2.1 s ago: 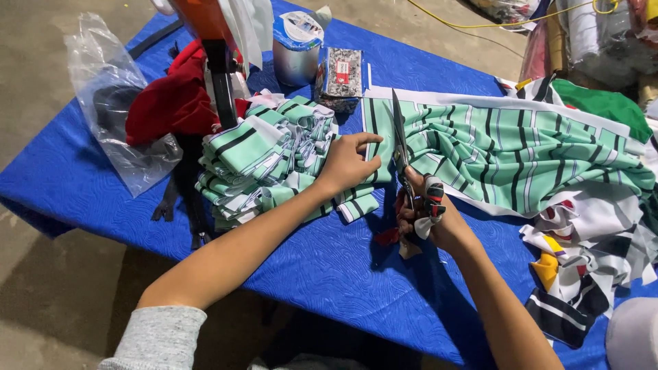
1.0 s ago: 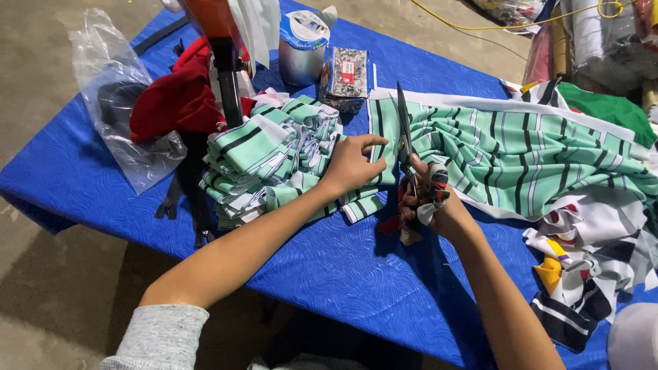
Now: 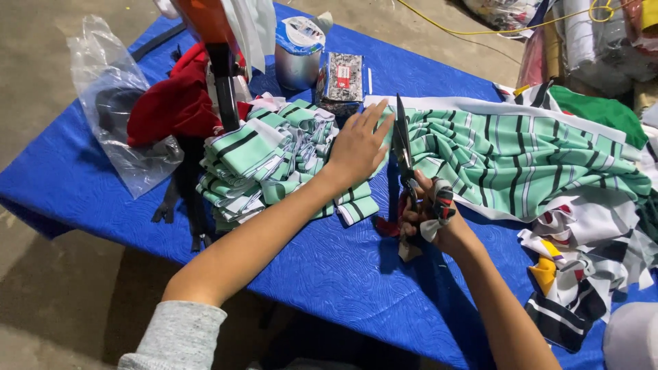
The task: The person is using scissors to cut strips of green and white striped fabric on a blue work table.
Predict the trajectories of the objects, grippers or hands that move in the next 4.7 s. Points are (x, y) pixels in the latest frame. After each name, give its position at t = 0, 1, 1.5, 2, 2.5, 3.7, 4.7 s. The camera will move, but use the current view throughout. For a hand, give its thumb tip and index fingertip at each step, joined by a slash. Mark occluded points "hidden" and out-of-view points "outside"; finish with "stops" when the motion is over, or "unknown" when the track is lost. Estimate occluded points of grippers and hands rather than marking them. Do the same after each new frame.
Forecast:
large tailor's scissors: (407, 175) (406, 170) (406, 167) (404, 161) (403, 154) (477, 169) (483, 169)
green striped fabric strip: (376, 166) (377, 172) (376, 172) (375, 172) (374, 171) (383, 185) (450, 172)
left hand: (386, 145)/(389, 120) (388, 166)/(381, 138) (388, 166)/(381, 138) (388, 167)/(381, 139) (388, 167)/(382, 140) (406, 170)/(395, 169) (435, 215)/(411, 214)
right hand: (387, 182)/(389, 205) (402, 176)/(399, 197) (396, 176)/(406, 212) (392, 168)/(402, 206) (388, 160)/(394, 194) (465, 193)/(483, 193) (492, 169)/(487, 169)

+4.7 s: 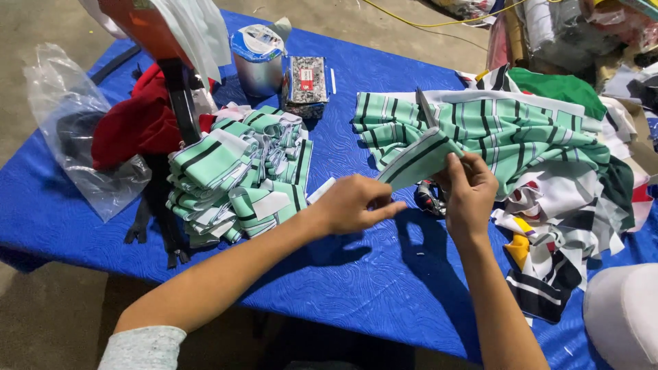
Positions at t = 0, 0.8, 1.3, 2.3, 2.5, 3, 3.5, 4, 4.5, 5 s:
green striped fabric strip: (413, 162) (375, 166) (371, 175) (369, 176) (368, 177) (371, 177) (370, 177) (372, 176) (367, 172) (365, 170)
left hand: (401, 206)/(380, 207) (415, 55)/(390, 90) (376, 182)/(378, 160) (373, 212)/(371, 186) (377, 194)/(368, 185) (373, 196)/(371, 186) (365, 185)/(376, 161) (370, 195)/(379, 179) (370, 208)/(374, 194) (372, 191)/(370, 185)
right hand: (454, 155)/(450, 155) (381, 217)/(377, 208) (369, 247)/(374, 237) (375, 220)/(380, 208) (372, 220)/(379, 218) (385, 197)/(384, 183) (383, 207)/(391, 187) (382, 238)/(385, 233) (373, 216)/(373, 215) (369, 218)/(371, 201)

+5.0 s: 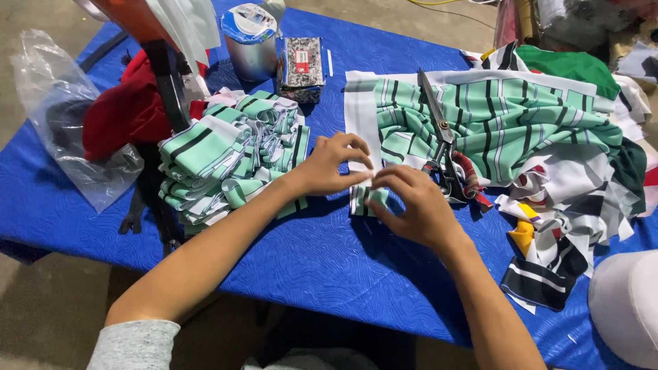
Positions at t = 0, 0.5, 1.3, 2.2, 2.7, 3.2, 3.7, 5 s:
green striped fabric strip: (363, 156) (364, 156) (365, 157) (359, 169) (361, 172) (360, 179) (361, 184) (359, 189)
left hand: (371, 179)/(369, 172) (364, 190)/(363, 175) (370, 192)/(357, 185) (373, 170)/(361, 176) (371, 175)/(357, 178) (364, 168)/(357, 165) (371, 158)/(360, 166) (370, 160)/(358, 170)
right hand: (367, 206)/(368, 189) (370, 217)/(369, 212) (375, 209)/(375, 187) (370, 213)/(371, 204) (374, 211)/(374, 194) (366, 222)/(373, 214) (370, 189)/(370, 171) (367, 192)/(368, 185)

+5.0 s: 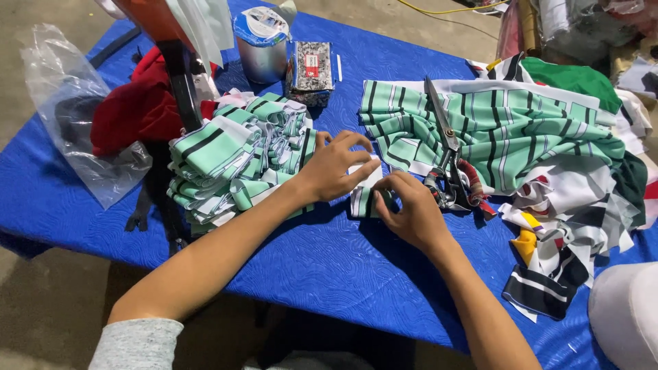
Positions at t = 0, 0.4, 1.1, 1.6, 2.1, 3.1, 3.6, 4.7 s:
green striped fabric strip: (365, 192) (368, 191) (363, 197) (364, 195) (344, 165) (185, 158) (202, 159) (202, 159)
left hand: (377, 163)/(365, 172) (373, 166)/(360, 170) (375, 159)/(360, 170) (367, 137)/(361, 143) (347, 136)/(350, 134) (365, 140)/(360, 140) (382, 175)/(377, 157) (410, 148)/(405, 119)
right hand: (373, 195)/(374, 188) (378, 208)/(380, 192) (370, 203)/(369, 191) (367, 196)/(370, 181) (335, 176)/(336, 158) (194, 152)/(203, 132) (365, 162)/(382, 161) (445, 185)/(461, 186)

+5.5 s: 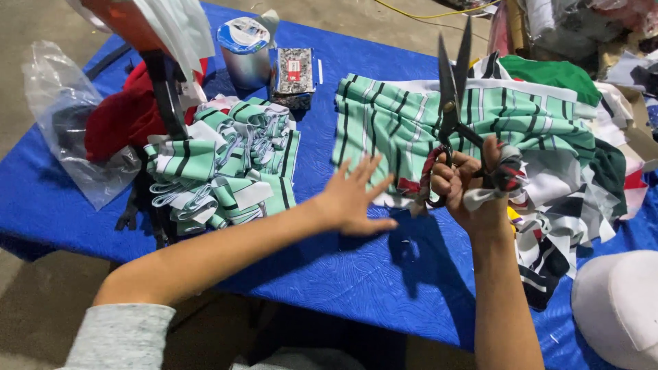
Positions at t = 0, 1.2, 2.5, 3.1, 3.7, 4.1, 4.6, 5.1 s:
large tailor's scissors: (450, 121) (431, 147) (434, 135) (440, 131) (413, 143) (411, 152) (403, 207) (379, 239)
large green striped fabric: (473, 128) (450, 134) (456, 126) (466, 120) (459, 122) (461, 123) (466, 127) (441, 123)
left hand: (396, 226)/(393, 180) (408, 120)/(390, 101) (394, 112)/(386, 77) (395, 144)/(388, 110) (359, 155)/(349, 147) (359, 109)/(360, 98) (396, 90)/(389, 77) (350, 164)/(343, 140)
right hand: (490, 139)/(443, 153) (457, 142)/(424, 170) (461, 145)/(422, 163) (458, 137)/(423, 155) (441, 160)/(415, 171) (458, 167)/(407, 182) (461, 234)/(403, 260) (410, 268)/(386, 293)

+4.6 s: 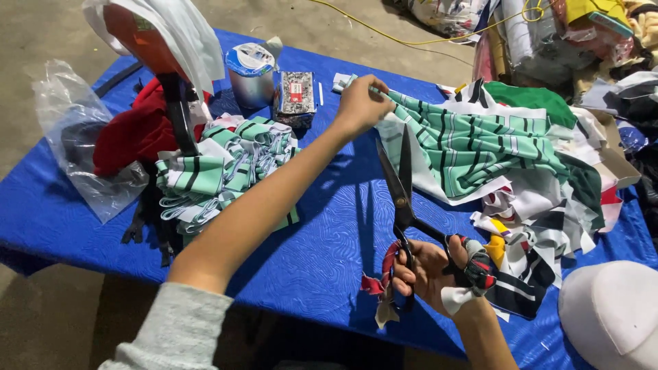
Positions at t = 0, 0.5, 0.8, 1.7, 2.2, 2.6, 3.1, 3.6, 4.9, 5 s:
large tailor's scissors: (403, 213) (381, 244) (372, 239) (377, 240) (372, 240) (374, 234) (374, 234) (372, 232) (371, 223) (371, 222)
large green striped fabric: (458, 142) (438, 138) (438, 138) (431, 139) (428, 140) stops
left hand: (393, 107)/(387, 96) (351, 175)/(344, 153) (350, 183)/(345, 159) (356, 191)/(352, 176) (356, 191)/(352, 176) (356, 191)/(352, 175) (355, 192)/(351, 175) (355, 193)/(352, 176) (355, 197)/(351, 180) (355, 197)/(351, 181)
right hand: (457, 238)/(403, 264) (409, 271)/(387, 297) (379, 265)/(375, 287) (389, 262)/(399, 297) (380, 260)/(391, 297) (388, 254)/(386, 290) (394, 276)/(389, 268) (384, 251)/(385, 287) (384, 241)/(385, 277) (382, 241)/(388, 278)

